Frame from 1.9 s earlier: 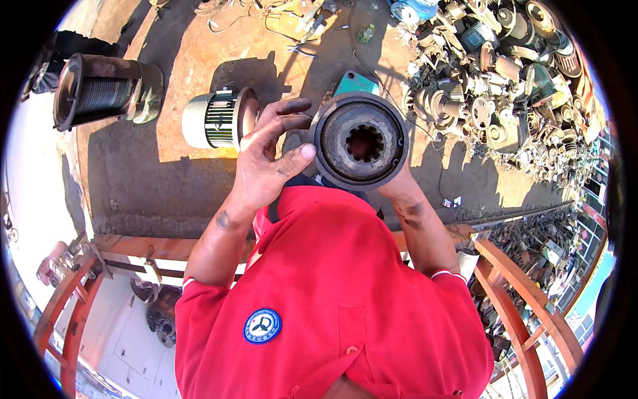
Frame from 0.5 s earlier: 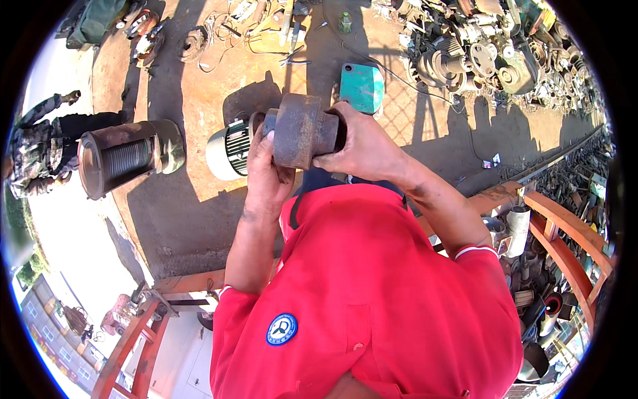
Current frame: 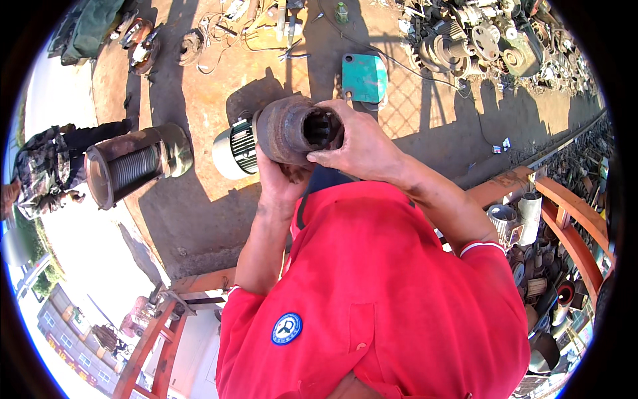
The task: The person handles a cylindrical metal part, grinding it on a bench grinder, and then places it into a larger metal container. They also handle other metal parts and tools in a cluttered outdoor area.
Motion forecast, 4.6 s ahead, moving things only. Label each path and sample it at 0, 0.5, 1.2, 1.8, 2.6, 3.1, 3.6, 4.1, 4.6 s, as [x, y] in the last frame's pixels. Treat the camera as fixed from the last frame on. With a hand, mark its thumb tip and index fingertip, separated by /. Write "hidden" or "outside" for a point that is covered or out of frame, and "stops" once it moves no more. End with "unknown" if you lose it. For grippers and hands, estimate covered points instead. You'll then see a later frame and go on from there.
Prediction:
rusty cylindrical splined coupling: [297, 131] [339, 128] [483, 177] [508, 198] [510, 194] [512, 196] [507, 202] [502, 198] [493, 186]
left hand: [266, 126]/[293, 110] [302, 120]/[323, 114] [486, 207]/[489, 159] [509, 221]/[523, 180] [519, 202]/[508, 168] [518, 200]/[510, 165] [506, 230]/[517, 184] [503, 221]/[508, 179] [506, 212]/[498, 161]
right hand: [313, 157]/[319, 114] [354, 157]/[361, 113] [469, 197]/[471, 150] [490, 216]/[503, 166] [499, 220]/[495, 167] [505, 217]/[488, 172] [498, 223]/[483, 166] [491, 219]/[479, 168] [483, 217]/[472, 170]

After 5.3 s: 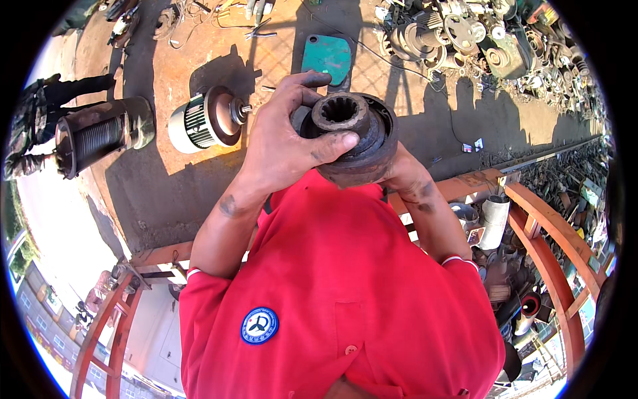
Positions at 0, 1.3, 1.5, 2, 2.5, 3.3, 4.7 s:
rusty cylindrical splined coupling: [349, 137] [275, 161] [286, 164] [296, 164] [308, 155] [308, 150] [269, 142]
left hand: [355, 144]/[331, 105] [279, 181]/[250, 140] [293, 194]/[262, 143] [301, 202]/[273, 139] [308, 196]/[282, 137] [316, 190]/[267, 132] [277, 175]/[230, 126]
right hand: [347, 179]/[325, 111] [296, 205]/[259, 139] [310, 200]/[279, 140] [315, 198]/[285, 133] [321, 184]/[300, 118] [313, 180]/[298, 124] [285, 180]/[265, 103]

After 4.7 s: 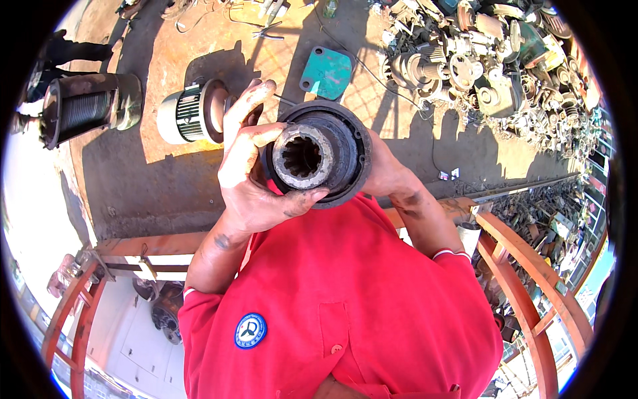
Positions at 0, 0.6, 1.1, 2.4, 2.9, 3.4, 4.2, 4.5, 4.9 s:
rusty cylindrical splined coupling: [316, 155] [320, 146] [330, 148] [358, 166] [361, 172] [349, 155] [345, 140] [345, 137] [352, 149]
left hand: [321, 188]/[287, 131] [322, 167]/[288, 118] [334, 165]/[301, 118] [368, 201]/[351, 140] [364, 209]/[360, 142] [360, 190]/[329, 127] [323, 140]/[308, 111] [331, 143]/[312, 103] [324, 168]/[352, 144]
right hand: [321, 193]/[310, 114] [328, 194]/[312, 121] [336, 193]/[318, 125] [357, 201]/[345, 125] [368, 205]/[345, 135] [354, 196]/[345, 121] [355, 185]/[338, 121] [357, 182]/[343, 124] [365, 186]/[348, 133]

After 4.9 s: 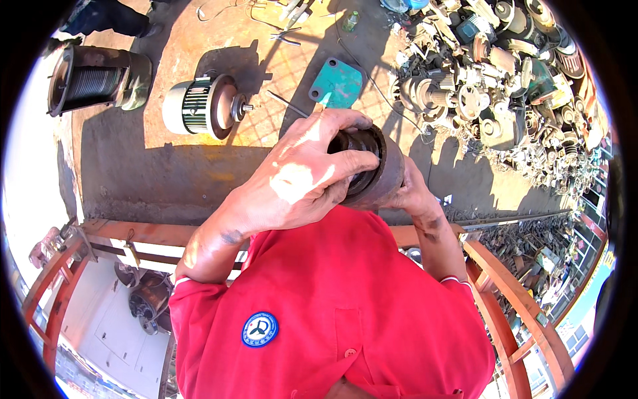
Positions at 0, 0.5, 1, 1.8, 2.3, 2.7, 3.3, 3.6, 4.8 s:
rusty cylindrical splined coupling: [366, 168] [356, 171] [353, 155] [383, 165] [451, 167] [461, 145] [518, 166] [531, 174] [543, 183]
left hand: [338, 182]/[371, 164] [331, 183]/[353, 161] [328, 171]/[327, 121] [377, 166]/[379, 133] [444, 174]/[454, 155] [458, 152]/[465, 135] [516, 170]/[521, 161] [530, 178]/[534, 170] [543, 187]/[544, 181]
right hand: [372, 204]/[360, 151] [370, 206]/[352, 160] [362, 196]/[354, 141] [385, 197]/[385, 168] [446, 195]/[452, 175] [479, 219]/[479, 212] [499, 221]/[495, 221] [513, 215]/[510, 214] [534, 189]/[533, 187]

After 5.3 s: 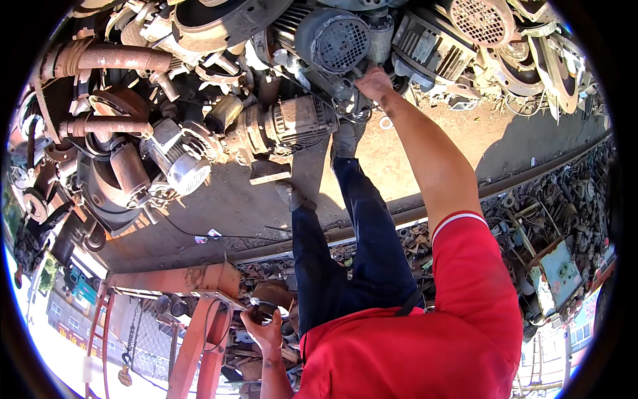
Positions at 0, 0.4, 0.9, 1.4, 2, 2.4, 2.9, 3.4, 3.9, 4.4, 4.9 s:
rusty cylindrical splined coupling: [269, 301] [277, 293] [250, 321] [217, 352] [191, 344] [165, 330] [138, 316] [121, 299] [113, 276] [119, 239] [124, 235]
grey flanged splined hub: hidden [371, 77] [320, 339] [214, 355] [152, 328] [126, 321] [109, 300] [94, 286] [103, 266] [122, 232] [126, 223]
left hand: [276, 312]/[256, 306] [287, 304]/[265, 302] [259, 329]/[243, 326] [219, 357]/[215, 351] [192, 348]/[195, 346] [165, 333]/[168, 332] [138, 318]/[141, 318] [120, 301]/[123, 302] [112, 275]/[113, 275] [119, 241]/[119, 241] [127, 238]/[124, 238]
right hand: [358, 78]/[369, 70] [374, 111]/[371, 92] [352, 342]/[328, 362] [214, 369]/[209, 349] [148, 336]/[143, 318] [123, 323]/[121, 317] [106, 303]/[104, 294] [94, 288]/[92, 280] [102, 267]/[102, 262] [121, 234]/[122, 228] [124, 226]/[123, 215]

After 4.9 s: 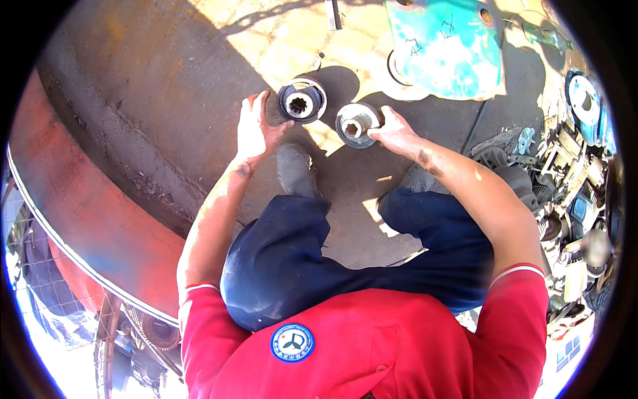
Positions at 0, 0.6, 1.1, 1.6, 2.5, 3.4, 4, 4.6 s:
rusty cylindrical splined coupling: [301, 101] [304, 98] [258, 70] [248, 44] [257, 97] [235, 92] [252, 101] [251, 94]
left hand: [289, 123]/[269, 92] [310, 117]/[292, 83] [236, 78]/[234, 71] [260, 46]/[232, 26] [268, 120]/[248, 111] [224, 98]/[240, 83] [222, 102]/[236, 88] [263, 105]/[231, 84]
right hand: [365, 133]/[380, 110] [352, 130]/[366, 111] [351, 133]/[368, 113] [358, 130]/[368, 112] [361, 133]/[368, 113] [357, 136]/[368, 114] [356, 134]/[368, 112] [352, 135]/[369, 114]

